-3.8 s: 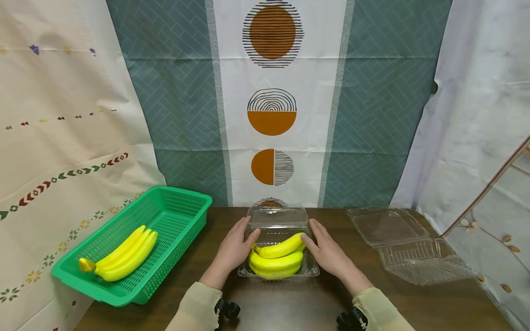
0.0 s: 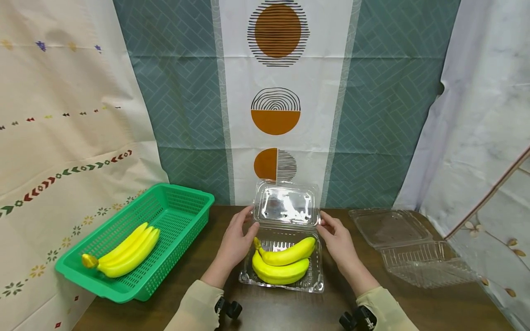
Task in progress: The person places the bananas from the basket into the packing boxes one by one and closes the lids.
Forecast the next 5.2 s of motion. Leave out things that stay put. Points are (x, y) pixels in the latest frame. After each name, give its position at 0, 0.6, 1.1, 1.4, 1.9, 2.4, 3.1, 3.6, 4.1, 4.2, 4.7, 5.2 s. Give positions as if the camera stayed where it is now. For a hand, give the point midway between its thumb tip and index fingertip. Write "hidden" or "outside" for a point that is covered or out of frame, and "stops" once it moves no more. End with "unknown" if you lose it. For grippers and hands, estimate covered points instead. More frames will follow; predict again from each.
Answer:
yellow banana bunch: (282, 262) (282, 263) (283, 263) (283, 264) (283, 258) (283, 254) (282, 248) (282, 246) stops
left hand: (253, 216) (252, 216) (251, 216) (251, 216) (251, 216) (251, 215) (251, 213) (244, 213) (242, 218) (242, 219) (244, 228) (247, 232)
right hand: (317, 219) (318, 219) (317, 220) (317, 221) (316, 219) (316, 216) (317, 215) (320, 216) (320, 221) (319, 222) (318, 229) (315, 232)

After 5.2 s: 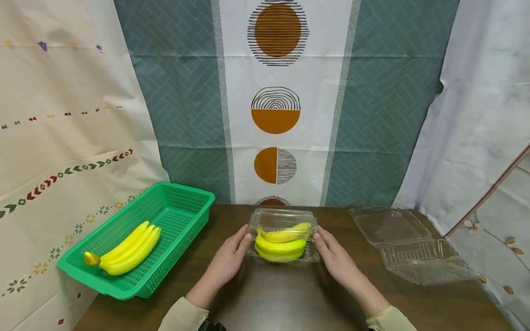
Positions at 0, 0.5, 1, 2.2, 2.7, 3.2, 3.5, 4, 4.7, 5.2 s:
left hand: (247, 230) (249, 234) (249, 236) (248, 238) (247, 247) (246, 250) (246, 251) (245, 252) stops
right hand: (315, 231) (312, 234) (311, 236) (312, 240) stops

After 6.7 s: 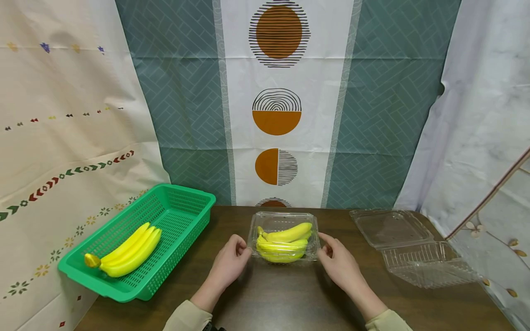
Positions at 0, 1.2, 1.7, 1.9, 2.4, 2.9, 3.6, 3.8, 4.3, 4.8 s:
yellow banana bunch: (283, 244) (283, 244) (283, 244) (283, 244) (283, 244) (283, 244) (283, 244) (282, 242) (277, 240) (274, 238)
clear plastic clamshell box: (284, 237) (284, 237) (284, 237) (284, 237) (284, 237) (284, 237) (283, 236) (282, 236) (277, 234) (274, 233)
left hand: (245, 250) (251, 239) (257, 241) (261, 243) (268, 248) (270, 251) (269, 251) (268, 250) (265, 249) (262, 246)
right hand: (317, 242) (305, 241) (300, 246) (299, 247) (295, 251) (294, 254) (293, 253) (292, 253) (287, 252) unknown

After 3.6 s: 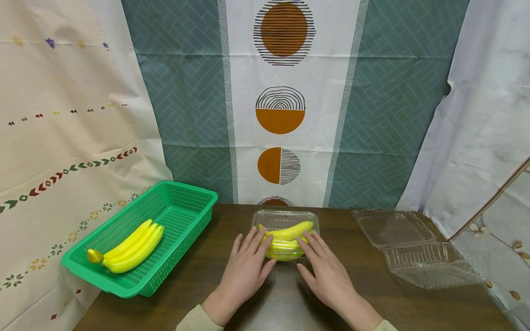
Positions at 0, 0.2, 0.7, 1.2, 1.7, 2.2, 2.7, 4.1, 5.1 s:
yellow banana bunch: (285, 241) (284, 240) (280, 239) (276, 237) (272, 235) (269, 233) (264, 230) (252, 222) (248, 219)
clear plastic clamshell box: (286, 235) (284, 235) (280, 233) (276, 232) (272, 231) (269, 229) (264, 226) (252, 218) (248, 215)
left hand: (272, 249) (270, 249) (267, 247) (264, 245) (262, 244) (258, 242) (254, 239) (240, 229) (235, 225)

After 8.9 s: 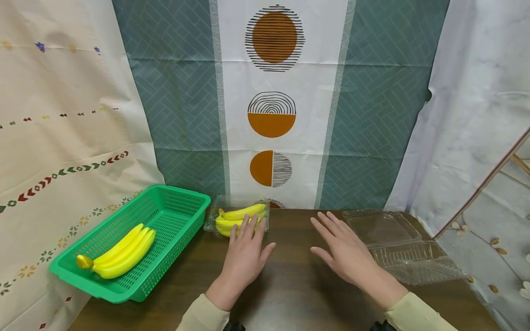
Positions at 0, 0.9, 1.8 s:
left hand: (267, 233) (292, 238) (314, 240)
right hand: (310, 235) (343, 235) (378, 234)

